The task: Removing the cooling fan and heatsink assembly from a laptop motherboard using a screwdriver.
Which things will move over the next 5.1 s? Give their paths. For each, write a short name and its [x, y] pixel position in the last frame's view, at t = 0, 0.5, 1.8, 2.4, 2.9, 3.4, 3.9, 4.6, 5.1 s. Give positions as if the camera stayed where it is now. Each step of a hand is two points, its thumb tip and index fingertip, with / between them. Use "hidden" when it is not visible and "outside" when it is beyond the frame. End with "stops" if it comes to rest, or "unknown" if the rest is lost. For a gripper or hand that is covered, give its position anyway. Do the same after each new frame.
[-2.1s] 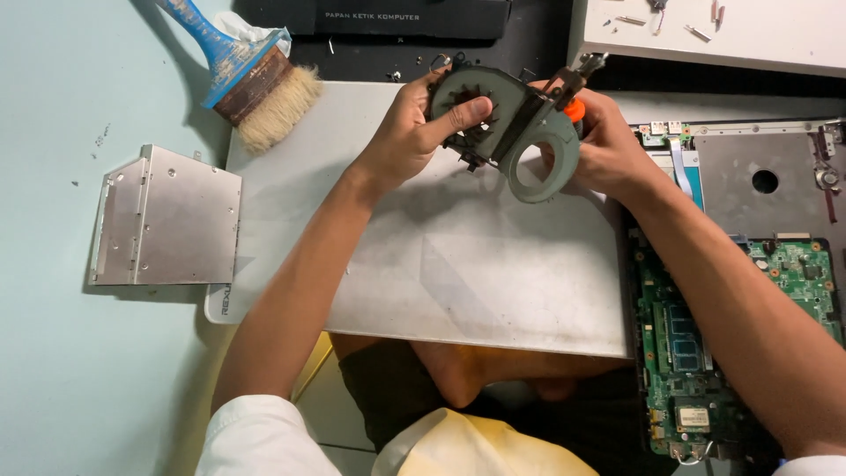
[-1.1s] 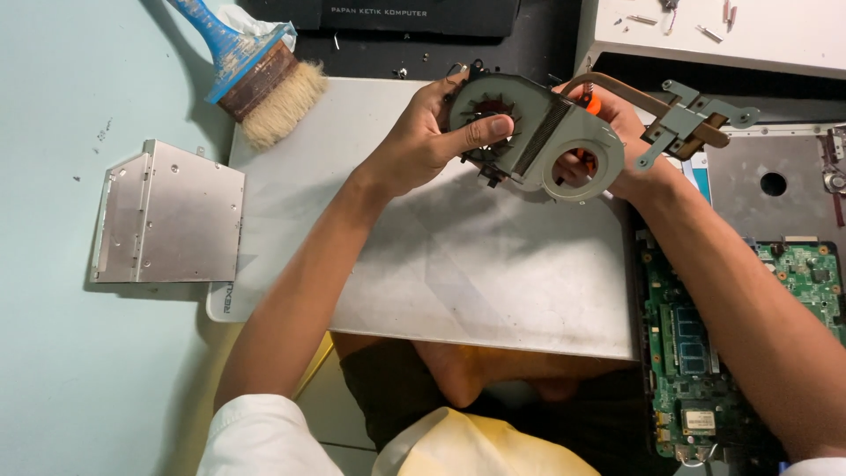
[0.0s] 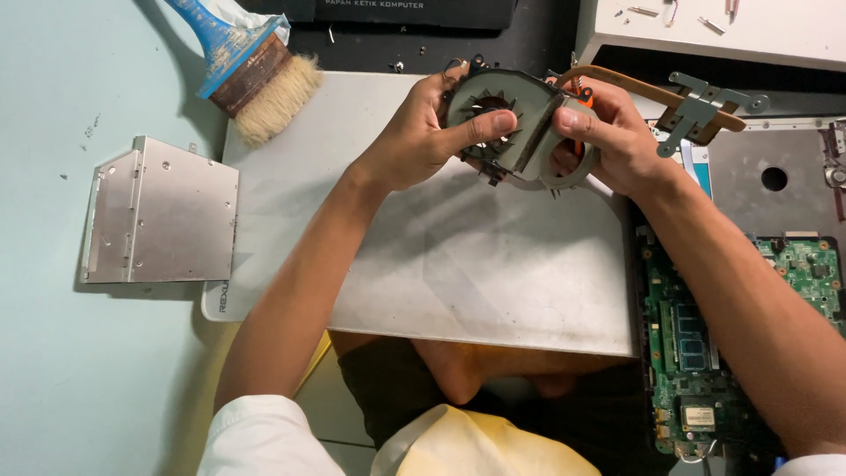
cooling fan with copper heatsink: [526, 126] [522, 127] [624, 157] [552, 126] [532, 118] [523, 108] [530, 128] [512, 109] [516, 112]
orange and black screwdriver: [583, 102] [581, 99] [605, 96] [600, 77] [582, 85] [589, 146] [586, 123] [564, 96] [572, 105]
left hand: [507, 128]/[507, 108] [506, 131]/[503, 107] [557, 186]/[572, 162] [549, 214]/[537, 106] [502, 112]/[519, 115] [475, 93]/[494, 90] [500, 128]/[505, 105] [497, 112]/[493, 94] [505, 101]/[499, 105]
right hand: [563, 119]/[547, 111] [558, 117]/[539, 95] [579, 140]/[580, 118] [581, 105]/[571, 86] [576, 112]/[556, 78] [620, 89]/[556, 110] [572, 144]/[564, 146] [542, 117]/[553, 51] [542, 121]/[559, 62]

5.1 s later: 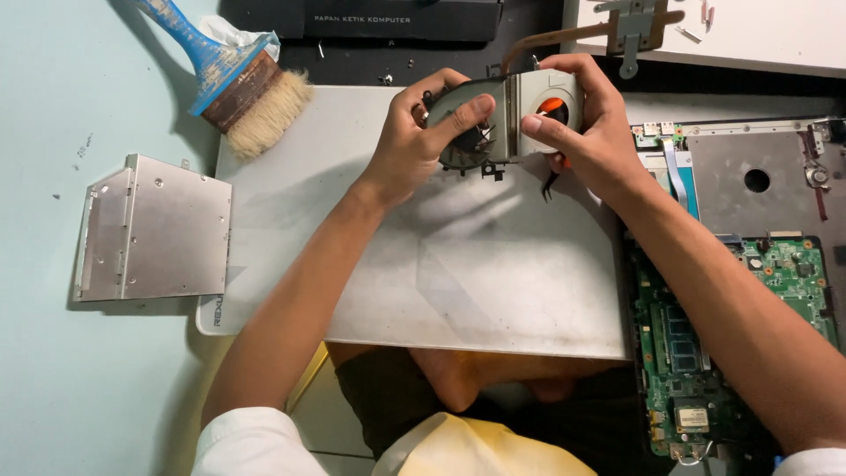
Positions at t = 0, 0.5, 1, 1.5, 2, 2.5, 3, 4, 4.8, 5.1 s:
cooling fan with copper heatsink: [500, 119] [506, 129] [499, 124] [498, 127] [493, 123] [490, 109] [481, 123] [485, 118] [483, 109] [488, 113]
orange and black screwdriver: [554, 111] [562, 119] [564, 131] [555, 126] [549, 123] [560, 104] [540, 116] [557, 114] [590, 113] [588, 120]
left hand: [487, 109]/[482, 112] [483, 113]/[470, 107] [476, 107]/[466, 99] [482, 110]/[470, 94] [491, 129]/[462, 93] [471, 99]/[457, 84] [465, 94]/[469, 85] [477, 92]/[453, 102] [462, 84]/[442, 91] [462, 88]/[448, 95]
right hand: [526, 127]/[540, 70] [545, 130]/[547, 107] [614, 63]/[548, 93] [552, 126]/[541, 111] [517, 128]/[524, 110] [534, 114]/[548, 100] [523, 121]/[520, 116] [518, 145]/[524, 122] [569, 117]/[567, 103] [574, 113]/[553, 84]

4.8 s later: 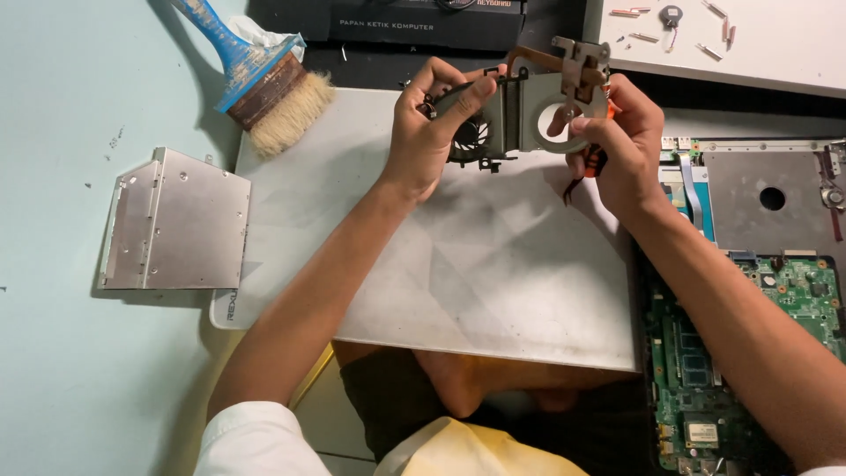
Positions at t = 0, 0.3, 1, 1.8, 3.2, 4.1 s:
orange and black screwdriver: [607, 126] [605, 132] [616, 105] [597, 123] [568, 132] [582, 112]
left hand: [485, 91]/[464, 97] [485, 95]/[470, 101] [479, 83]/[470, 90] [474, 76]/[451, 94] [462, 73]/[464, 70] [499, 106]/[514, 71]
right hand: [586, 129]/[585, 115] [591, 125]/[572, 96] [602, 102]/[582, 96] [565, 128]/[559, 118] [534, 139]/[520, 119] [558, 109]/[551, 116]

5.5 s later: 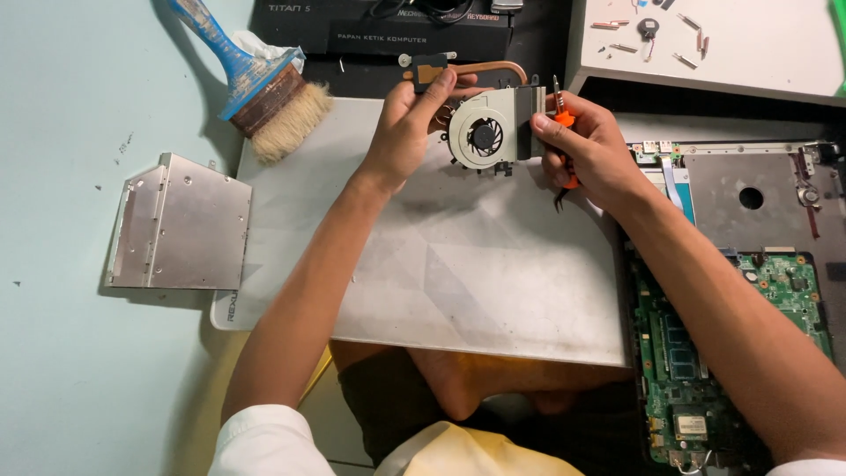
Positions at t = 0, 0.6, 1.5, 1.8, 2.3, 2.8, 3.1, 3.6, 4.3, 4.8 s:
cooling fan with copper heatsink: [496, 128] [505, 132] [497, 150] [494, 166] [505, 169] [478, 124] [483, 140] [503, 157] [492, 168] [476, 207]
orange and black screwdriver: [563, 122] [564, 124] [574, 122] [623, 99] [573, 138] [600, 120] [562, 143] [594, 126] [623, 110] [570, 105]
left hand: [447, 76]/[474, 84] [482, 130]/[475, 71] [492, 123]/[495, 124] [507, 143]/[502, 142] [509, 179]/[515, 144] [468, 94]/[484, 93] [479, 103]/[488, 113] [486, 119]/[499, 134] [484, 127]/[495, 149] [483, 164]/[461, 163]
right hand: [538, 120]/[530, 120] [530, 144]/[537, 131] [535, 134]/[535, 120] [572, 101]/[604, 66] [536, 124]/[539, 114] [565, 107]/[572, 87] [523, 146]/[526, 150] [561, 109]/[567, 151] [596, 86]/[586, 130] [557, 119]/[548, 99]

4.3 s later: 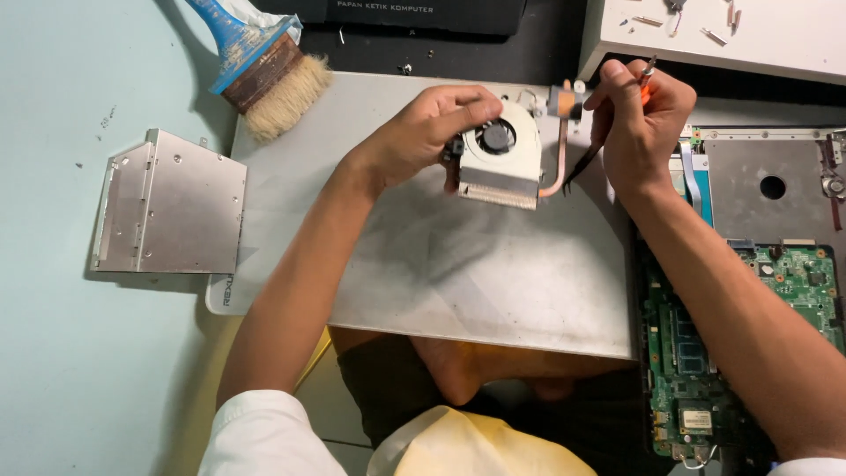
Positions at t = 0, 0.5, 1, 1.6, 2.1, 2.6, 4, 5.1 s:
cooling fan with copper heatsink: [502, 152] [482, 192] [485, 194] [485, 194] [485, 194] [485, 194] [481, 181] [477, 188]
orange and black screwdriver: [642, 93] [585, 85] [548, 109] [488, 127] [529, 96] [545, 92] hidden [545, 85]
blue-handled paintbrush: [256, 59] [256, 59] [256, 59] [256, 59] [256, 59] [256, 59] [375, 12] [502, 125]
left hand: [496, 108]/[506, 131] [492, 147]/[467, 146] [432, 112]/[437, 108] [418, 101]/[430, 104] [416, 97]/[425, 100] [425, 103]/[433, 106] [476, 164]/[483, 146] [447, 170]/[457, 138]
right hand: [615, 65]/[601, 114] [570, 101]/[562, 79] [546, 125]/[538, 85] [499, 136]/[475, 112] [534, 108]/[520, 77] [541, 106]/[543, 68] [357, 32]/outside [499, 142]/[502, 104]

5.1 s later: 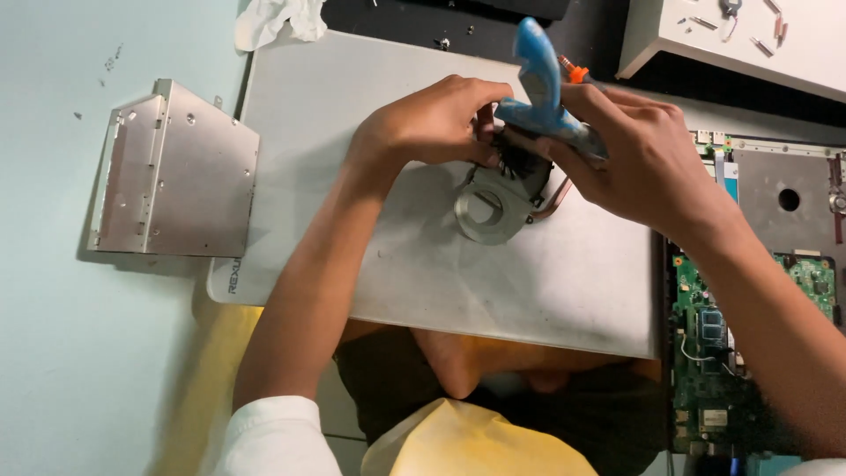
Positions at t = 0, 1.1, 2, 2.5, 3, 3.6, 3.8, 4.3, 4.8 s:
cooling fan with copper heatsink: [513, 185] [483, 168] [487, 161] [488, 176] [487, 176] [498, 182] [500, 180] [502, 187] [494, 177]
blue-handled paintbrush: [549, 122] [533, 121] [544, 126] [545, 141] [538, 130] [564, 109] [558, 121] [559, 113] [523, 136]
left hand: [486, 164]/[500, 131] [479, 127]/[502, 105] [492, 113]/[510, 101] [494, 125]/[512, 104] [485, 130]/[500, 106] [488, 146]/[501, 109] [482, 152]/[502, 118] [493, 159]/[496, 129] [476, 149]/[498, 108]
right hand: [551, 141]/[564, 101] [534, 139]/[561, 111] [537, 160]/[554, 114] [543, 166]/[553, 112] [543, 157]/[548, 106] [561, 141]/[568, 87] [559, 145]/[565, 85] [554, 145]/[558, 91] [544, 155]/[539, 106]

